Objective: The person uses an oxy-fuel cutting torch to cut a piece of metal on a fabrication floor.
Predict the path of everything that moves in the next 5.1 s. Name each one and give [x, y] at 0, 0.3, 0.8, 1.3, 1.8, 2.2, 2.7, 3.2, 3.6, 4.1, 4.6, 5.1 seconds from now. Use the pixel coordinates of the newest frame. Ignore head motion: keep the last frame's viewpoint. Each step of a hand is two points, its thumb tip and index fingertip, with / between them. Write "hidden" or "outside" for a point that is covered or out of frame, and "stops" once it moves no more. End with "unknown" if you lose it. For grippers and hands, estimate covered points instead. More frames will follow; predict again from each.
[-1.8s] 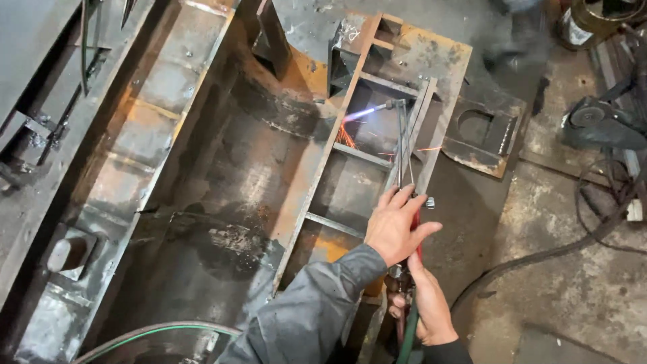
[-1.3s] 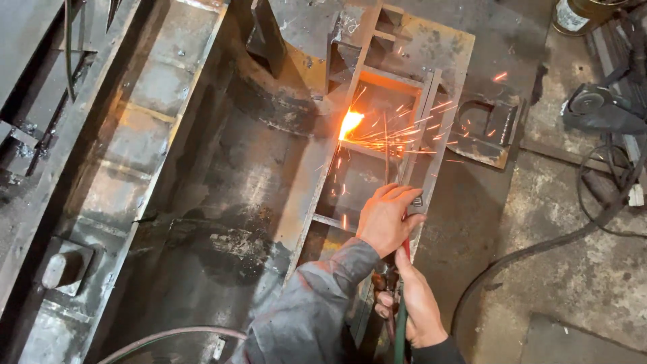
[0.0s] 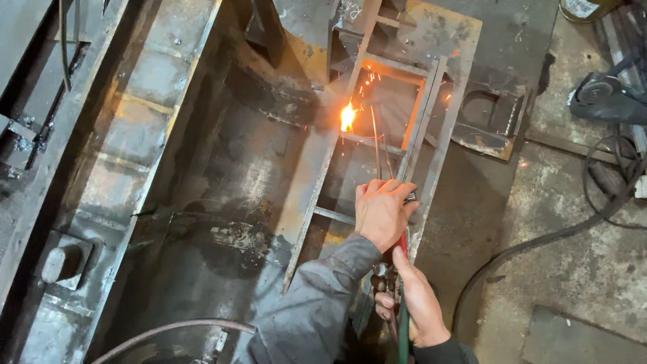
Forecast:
red-handled cutting torch: [395, 209] [393, 206] [392, 199] [387, 197] [384, 202] [385, 201] [389, 198] [392, 200] [392, 197] [394, 193] [408, 194] [402, 192]
left hand: [417, 206]/[414, 188] [414, 203]/[411, 184] [413, 200]/[409, 182] [409, 195]/[404, 178] [406, 200]/[402, 180] [410, 198]/[406, 180] [410, 198]/[408, 181] [411, 199]/[409, 183] [411, 197]/[410, 181] [412, 196]/[411, 179] [426, 194]/[425, 176] [416, 195]/[417, 177]
right hand: [399, 249]/[383, 264] [399, 247]/[384, 267] [401, 247]/[383, 266] [403, 247]/[381, 266] [400, 252]/[377, 269] [395, 249]/[373, 273] [393, 247]/[376, 270] [393, 245]/[378, 263] [393, 241]/[376, 258] [392, 241]/[376, 256] [400, 241]/[379, 258] [401, 241]/[378, 251]

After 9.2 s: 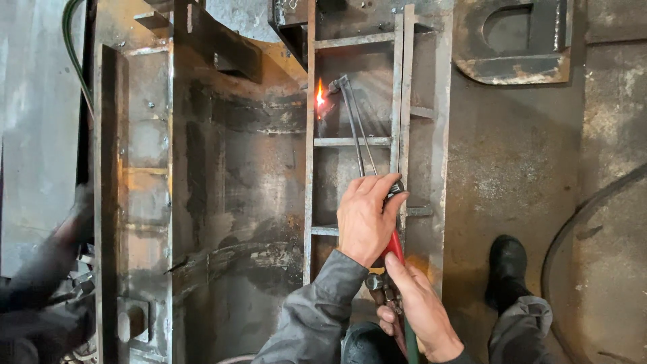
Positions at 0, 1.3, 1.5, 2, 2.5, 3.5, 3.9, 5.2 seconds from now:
left hand: [404, 195]/[395, 176] [388, 286]/[380, 265] [389, 287]/[379, 266] [392, 286]/[378, 266] [370, 212]/[371, 221] [368, 209]/[376, 220] [369, 208]/[374, 224] [371, 211]/[375, 219]
right hand: [392, 255]/[381, 277] [398, 252]/[383, 273] [400, 252]/[384, 273] [400, 251]/[379, 265] [399, 251]/[376, 265] [395, 253]/[375, 267] stops

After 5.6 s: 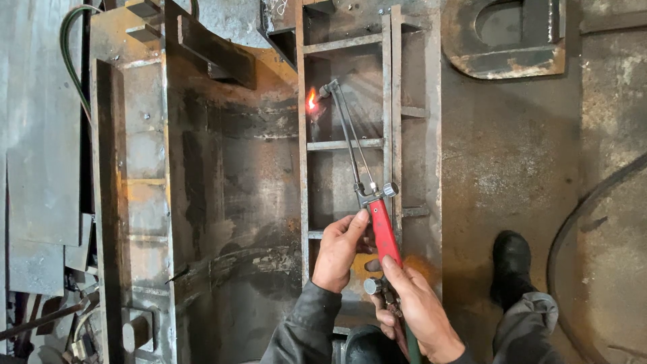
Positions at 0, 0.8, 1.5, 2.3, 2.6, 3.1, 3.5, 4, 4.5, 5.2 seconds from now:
left hand: [362, 214]/[375, 226] [367, 214]/[368, 228] [368, 214]/[367, 227] [369, 215]/[366, 226] [368, 214]/[366, 226] [363, 210]/[367, 227] [364, 211]/[365, 229] [356, 217]/[360, 223] [404, 198]/[387, 169] [397, 192]/[391, 173]

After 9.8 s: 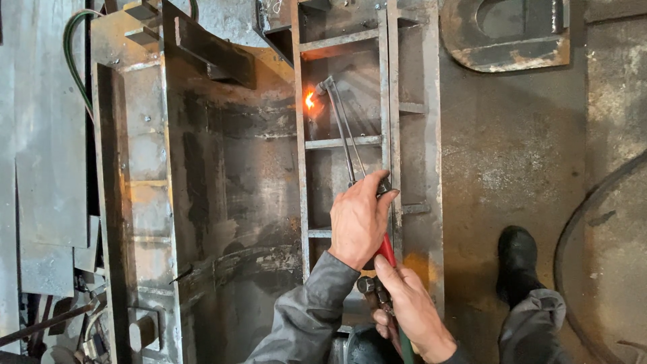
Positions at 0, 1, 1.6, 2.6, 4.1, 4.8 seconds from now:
red-handled cutting torch: [369, 201] [369, 201] [386, 200] [374, 198] [369, 199] [369, 201]
left hand: [392, 193]/[384, 173] [392, 193]/[386, 176] [413, 192]/[406, 172] [396, 191]/[388, 173] [391, 191]/[385, 173] [391, 191]/[383, 177]

